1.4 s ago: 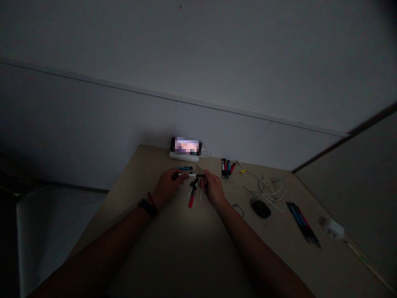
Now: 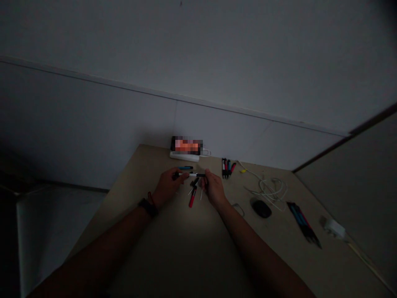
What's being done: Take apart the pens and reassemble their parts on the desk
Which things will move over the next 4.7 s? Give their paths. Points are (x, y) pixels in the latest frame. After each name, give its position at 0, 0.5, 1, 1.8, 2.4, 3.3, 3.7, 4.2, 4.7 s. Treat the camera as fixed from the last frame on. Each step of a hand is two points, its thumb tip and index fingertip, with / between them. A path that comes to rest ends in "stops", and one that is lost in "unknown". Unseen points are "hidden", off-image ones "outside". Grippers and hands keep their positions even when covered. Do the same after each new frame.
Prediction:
white and black pen barrel: (187, 175) (187, 176) (185, 176) (183, 176) (182, 178) (177, 173) (175, 170) stops
left hand: (189, 174)/(184, 179) (189, 174)/(184, 184) (188, 172)/(182, 186) (192, 181)/(192, 174) (192, 181)/(194, 173) (189, 174)/(185, 182) (188, 171)/(182, 181) stops
right hand: (206, 169)/(205, 184) (206, 168)/(207, 183) (205, 169)/(206, 184) (204, 170)/(205, 185) (203, 170)/(203, 186) (200, 174)/(197, 188) (197, 176)/(197, 187) (198, 174)/(197, 188) (197, 175)/(196, 182)

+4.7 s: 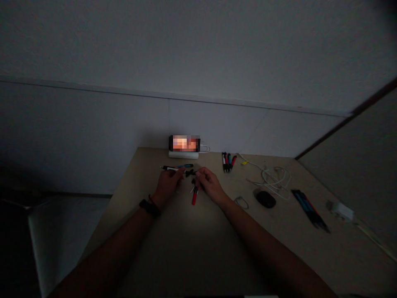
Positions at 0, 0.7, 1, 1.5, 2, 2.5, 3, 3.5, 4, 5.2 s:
black pen grip section: (197, 173) (202, 173) (207, 175) (205, 177) (203, 178) (202, 179) (203, 178) (199, 180) (199, 181) (194, 174)
left hand: (185, 168)/(181, 180) (183, 166)/(180, 177) (179, 163)/(178, 175) (178, 163)/(178, 174) (185, 166)/(184, 173) (186, 168)/(185, 174) (186, 168)/(186, 174) (184, 166)/(186, 176) (183, 166)/(186, 177) (188, 171)/(187, 178)
right hand: (196, 173)/(197, 180) (197, 172)/(198, 175) (198, 172)/(196, 172) (195, 174)/(194, 173) (193, 176)/(193, 176) (194, 177)/(193, 177) (196, 178)/(192, 175) (193, 180)/(189, 180) (192, 182)/(188, 181) (195, 174)/(194, 184)

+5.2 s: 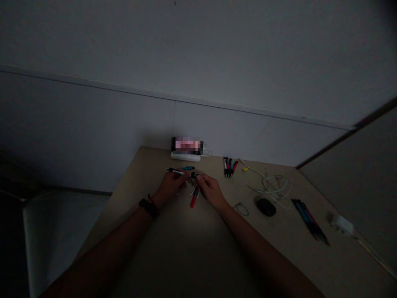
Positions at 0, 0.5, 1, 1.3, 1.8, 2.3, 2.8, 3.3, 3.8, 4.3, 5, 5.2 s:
white and black pen barrel: (179, 171) (181, 174) (182, 173) (186, 173) (190, 179) (191, 179) (191, 180) stops
black pen grip section: (196, 176) (196, 177) (197, 177) (199, 177) (204, 177) (204, 177) (203, 178) (203, 177) (202, 177) (201, 179) stops
left hand: (190, 173)/(189, 180) (193, 177)/(192, 178) (192, 177)/(191, 176) (191, 175)/(189, 174) (194, 182)/(193, 180) (193, 179)/(190, 191) (191, 177)/(187, 192) (195, 183)/(194, 182) (194, 181)/(195, 186) (195, 182)/(189, 192) (194, 181)/(192, 192) (194, 182)/(193, 192)
right hand: (197, 176)/(195, 187) (197, 176)/(197, 188) (197, 176)/(198, 189) (203, 173)/(202, 189) (208, 169)/(209, 185) (206, 170)/(209, 185) (206, 170)/(207, 185) (206, 171)/(208, 186) (204, 170)/(205, 184) (203, 171)/(204, 184) stops

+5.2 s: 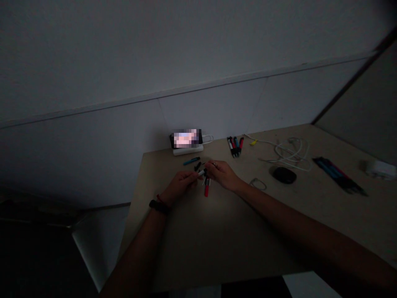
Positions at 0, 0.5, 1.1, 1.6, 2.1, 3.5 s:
left hand: (200, 173)/(203, 182) (201, 174)/(203, 171) (204, 175)/(206, 185) (205, 175)/(203, 186) (204, 175)/(203, 182) (202, 175)/(204, 171)

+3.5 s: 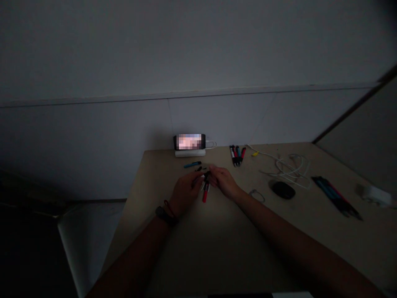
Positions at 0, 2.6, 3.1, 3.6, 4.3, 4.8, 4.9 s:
left hand: (202, 179)/(205, 176) (203, 183)/(203, 185) (203, 183)/(204, 184) (203, 183)/(204, 185) (201, 181)/(202, 184) stops

